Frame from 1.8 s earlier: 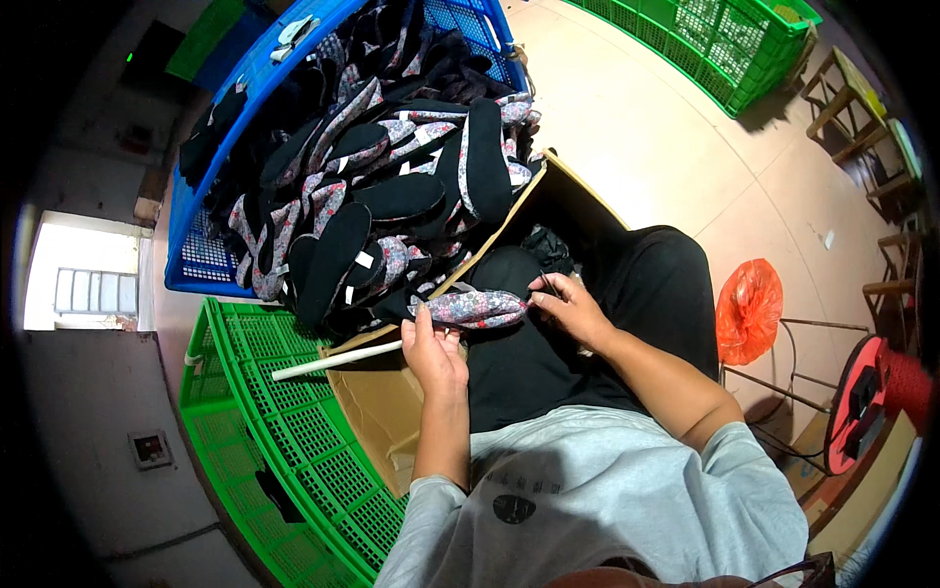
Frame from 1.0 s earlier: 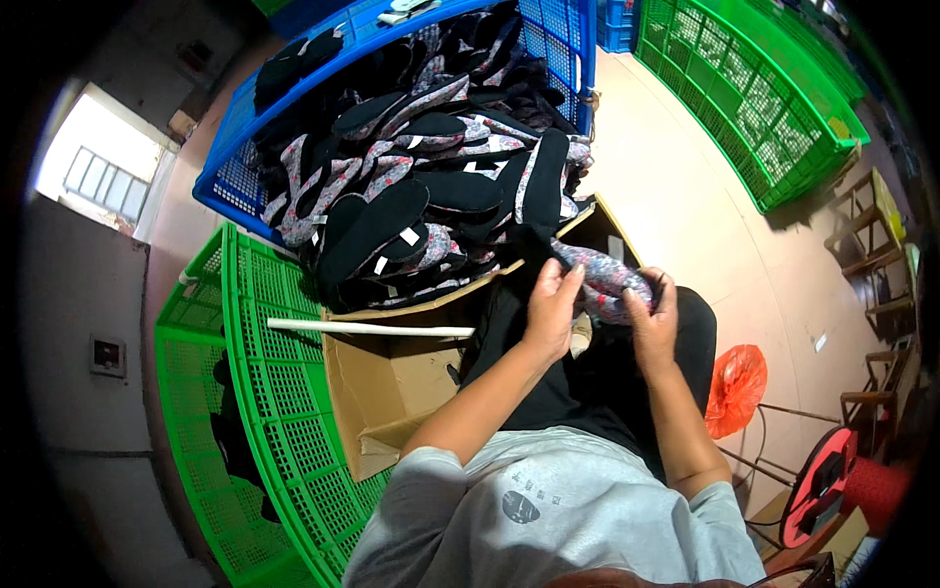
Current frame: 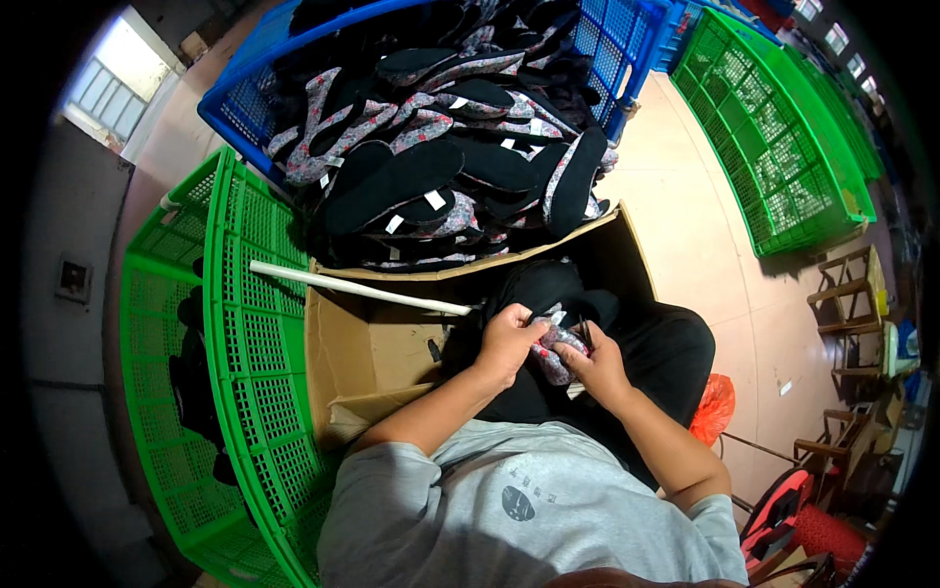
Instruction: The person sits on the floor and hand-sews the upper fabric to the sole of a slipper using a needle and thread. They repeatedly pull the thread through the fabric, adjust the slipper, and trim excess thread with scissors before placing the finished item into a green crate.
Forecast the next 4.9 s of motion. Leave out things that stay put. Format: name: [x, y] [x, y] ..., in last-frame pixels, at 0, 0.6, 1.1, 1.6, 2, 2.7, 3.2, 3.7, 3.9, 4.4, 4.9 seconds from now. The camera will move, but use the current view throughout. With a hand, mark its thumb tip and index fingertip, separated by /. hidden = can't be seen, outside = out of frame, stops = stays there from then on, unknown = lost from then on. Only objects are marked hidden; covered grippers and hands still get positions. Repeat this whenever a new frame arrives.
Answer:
black slipper with floral lining: [558, 344] [550, 313] [553, 302] [557, 296] [557, 296] [549, 297] [558, 300] [553, 303] [549, 302] [559, 312] [551, 309]
small black thread scissors: [586, 335] [577, 280] [586, 272] [591, 268] [591, 267] [589, 271] [597, 295] [586, 298] [583, 305] [599, 296] [569, 309]
left hand: [548, 322]/[540, 324] [535, 308]/[527, 301] [549, 323]/[535, 308] [547, 299]/[534, 293] [549, 295]/[538, 293] [540, 307]/[531, 311] [532, 311]/[530, 306] [546, 312]/[547, 285] [551, 320]/[549, 292] [547, 318]/[545, 291] [538, 297]/[540, 275]
right hand: [559, 350]/[570, 341] [551, 291]/[551, 289] [559, 276]/[557, 279] [565, 268]/[560, 271] [565, 267]/[560, 270] [562, 272]/[566, 275] [575, 290]/[575, 293] [559, 300]/[563, 298] [570, 308]/[566, 303] [586, 302]/[591, 293] [566, 323]/[571, 313]

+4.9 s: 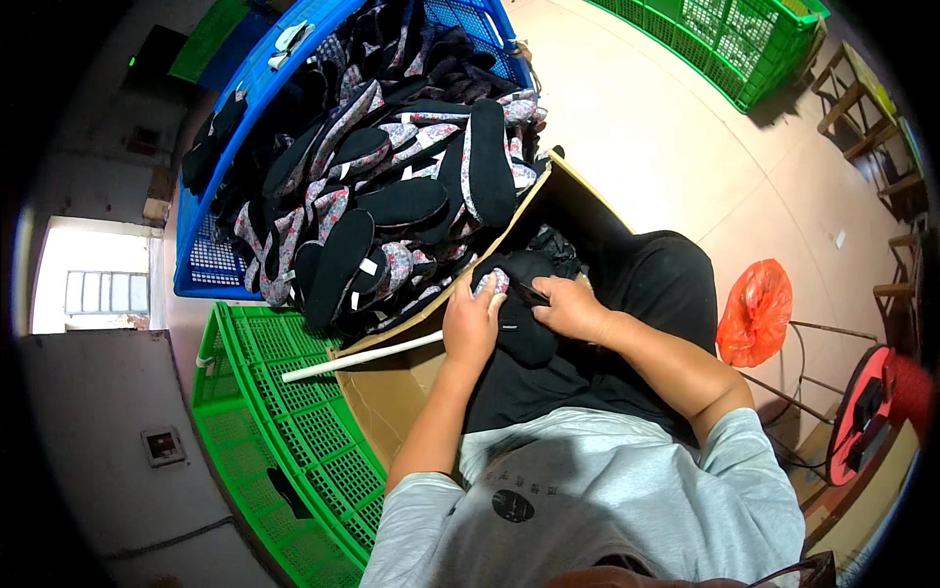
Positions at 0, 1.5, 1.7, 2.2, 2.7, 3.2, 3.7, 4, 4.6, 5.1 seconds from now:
black slipper with floral lining: [517, 304] [488, 310] [515, 312] [536, 305] [538, 291] [535, 309] [569, 340] [556, 301] [571, 293] [543, 294]
small black thread scissors: [535, 295] [578, 260] [579, 256] [583, 256] [618, 239] [625, 236] [636, 235] [581, 236] [617, 236] [600, 256]
left hand: [500, 298]/[492, 277] [461, 300]/[469, 288] [493, 316]/[495, 312] [519, 326]/[520, 318] [475, 333]/[486, 312] [466, 325]/[476, 303] [552, 351]/[574, 334] [561, 346]/[528, 301] [576, 358]/[534, 298] [558, 340]/[507, 289]
right hand: [537, 310]/[540, 297] [557, 268]/[553, 273] [562, 257]/[553, 262] [559, 273]/[552, 258] [589, 248]/[589, 230] [596, 247]/[594, 227] [605, 245]/[603, 231] [586, 248]/[577, 219] [599, 271]/[581, 214] [583, 276]/[569, 233]

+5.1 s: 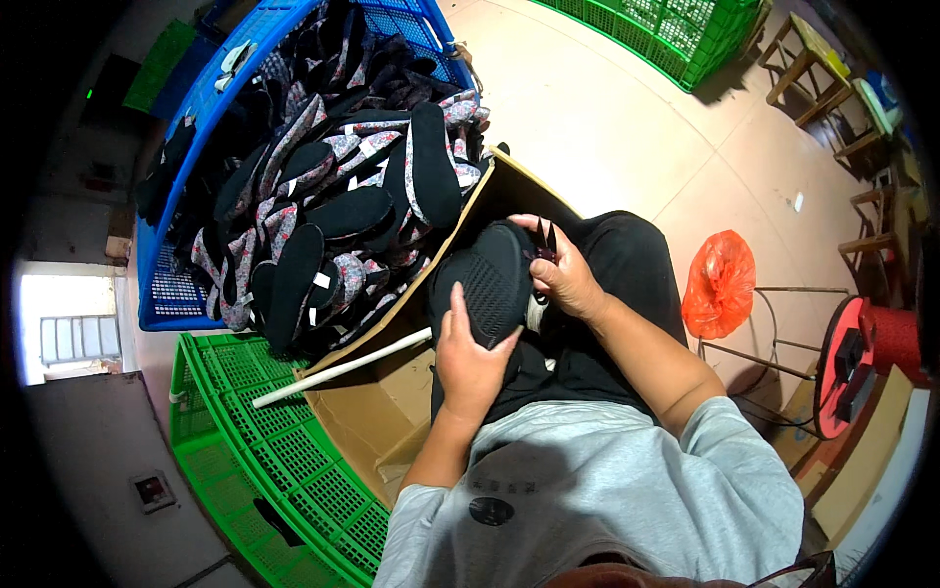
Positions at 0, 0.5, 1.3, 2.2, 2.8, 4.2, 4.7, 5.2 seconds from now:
black slipper with floral lining: [493, 287] [472, 277] [395, 309] [454, 309] [512, 299] hidden hidden hidden
small black thread scissors: [546, 241] [543, 251] [526, 258] [516, 303] [586, 258] [567, 225] [564, 229] [556, 234]
left hand: [515, 331]/[457, 286] [476, 331]/[429, 281] [382, 302]/[379, 281] [418, 291]/[435, 283] [411, 304]/[434, 293] [290, 369]/[295, 362] [311, 354]/[310, 350] [316, 321]/[322, 317]
right hand: [530, 263]/[514, 223] [516, 269]/[519, 252] [509, 268]/[508, 253] [506, 320]/[505, 316] [581, 272]/[582, 270] [547, 225]/[543, 228] [542, 233]/[540, 235] [536, 243]/[535, 244]

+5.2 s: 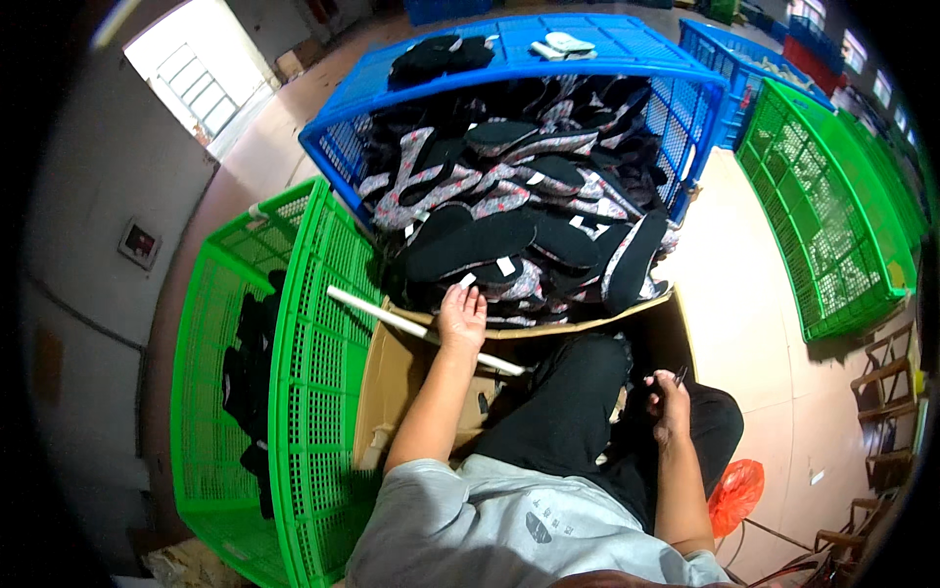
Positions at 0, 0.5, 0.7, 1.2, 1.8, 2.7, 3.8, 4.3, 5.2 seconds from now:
black slipper with floral lining: [470, 245] [466, 243] [462, 254] [589, 385] [589, 419] [590, 420] [581, 419] [579, 417] [571, 420]
small black thread scissors: [679, 378] [674, 376] [673, 376] [662, 378] [648, 380] [675, 377] [656, 384] [690, 377] [630, 399]
left hand: [456, 284]/[461, 285] [441, 256]/[450, 261] [430, 250]/[444, 246] [585, 414]/[572, 398] [604, 411]/[603, 401] [605, 400]/[603, 383] [608, 399]/[603, 385] [606, 401]/[605, 391] [609, 403]/[611, 397]
right hand: [663, 373]/[659, 373] [657, 374]/[656, 374] [655, 374]/[654, 375] [645, 377]/[641, 380] [635, 388]/[630, 386] [659, 376]/[656, 369] [637, 384]/[632, 388] [680, 370]/[676, 362] [619, 405]/[620, 395]

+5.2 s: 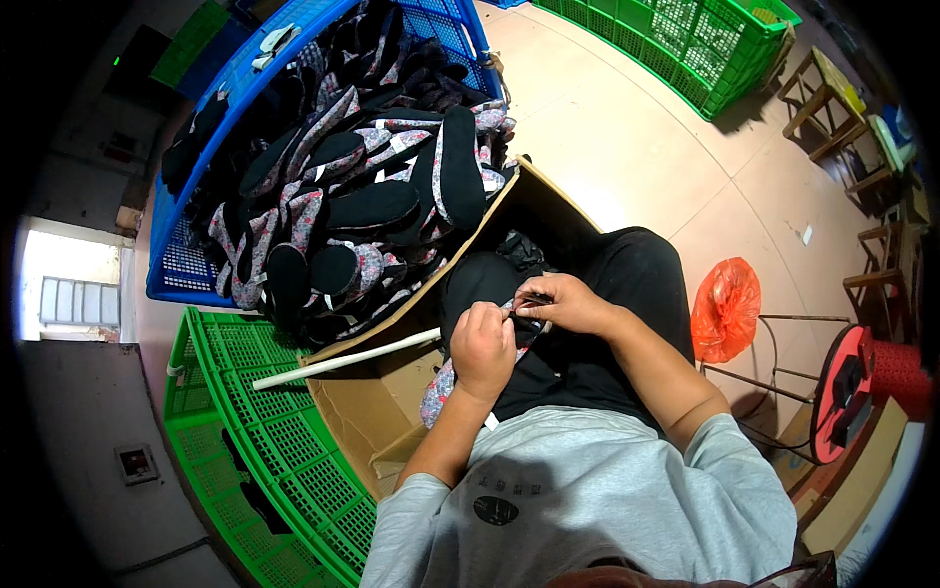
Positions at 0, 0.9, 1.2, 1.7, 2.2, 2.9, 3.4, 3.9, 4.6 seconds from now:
black slipper with floral lining: [473, 367] [471, 367] [470, 369] [469, 370] [470, 371] [469, 367] [486, 362] [493, 358] [498, 357]
small black thread scissors: [532, 301] [537, 273] [538, 294] [536, 305] [532, 306] [553, 280] [542, 296] [548, 286] [561, 263]
left hand: [508, 321]/[504, 316] [513, 319]/[505, 318] [513, 318]/[505, 317] [516, 319]/[507, 319] [519, 319]/[510, 320] [513, 316]/[504, 318] [506, 313]/[503, 304] [520, 323]/[529, 308] [517, 281]/[520, 291]
right hand: [523, 315]/[519, 304] [537, 267]/[532, 267] [538, 302]/[531, 291] [541, 318]/[537, 307] [538, 315]/[540, 310] [537, 285]/[538, 282] [536, 316]/[531, 297] [535, 300]/[538, 289] [568, 265]/[557, 271]

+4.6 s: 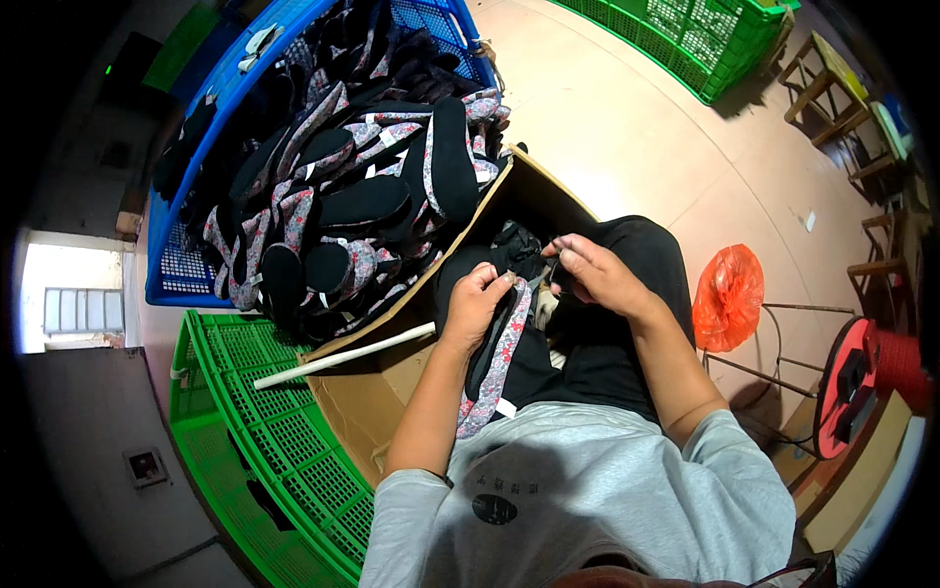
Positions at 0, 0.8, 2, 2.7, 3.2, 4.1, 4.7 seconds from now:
small black thread scissors: [555, 256] [538, 287] [532, 283] stops
left hand: [511, 275]/[514, 285] [517, 270]/[518, 277] [516, 286]/[521, 284] [515, 278]/[520, 276] [518, 277]/[517, 280] [519, 274]/[523, 277] [531, 272]/[531, 275]
right hand: [562, 258]/[551, 264] [539, 289]/[543, 295] [542, 281]/[541, 292] [543, 291]/[543, 295] [541, 291]/[543, 296] stops

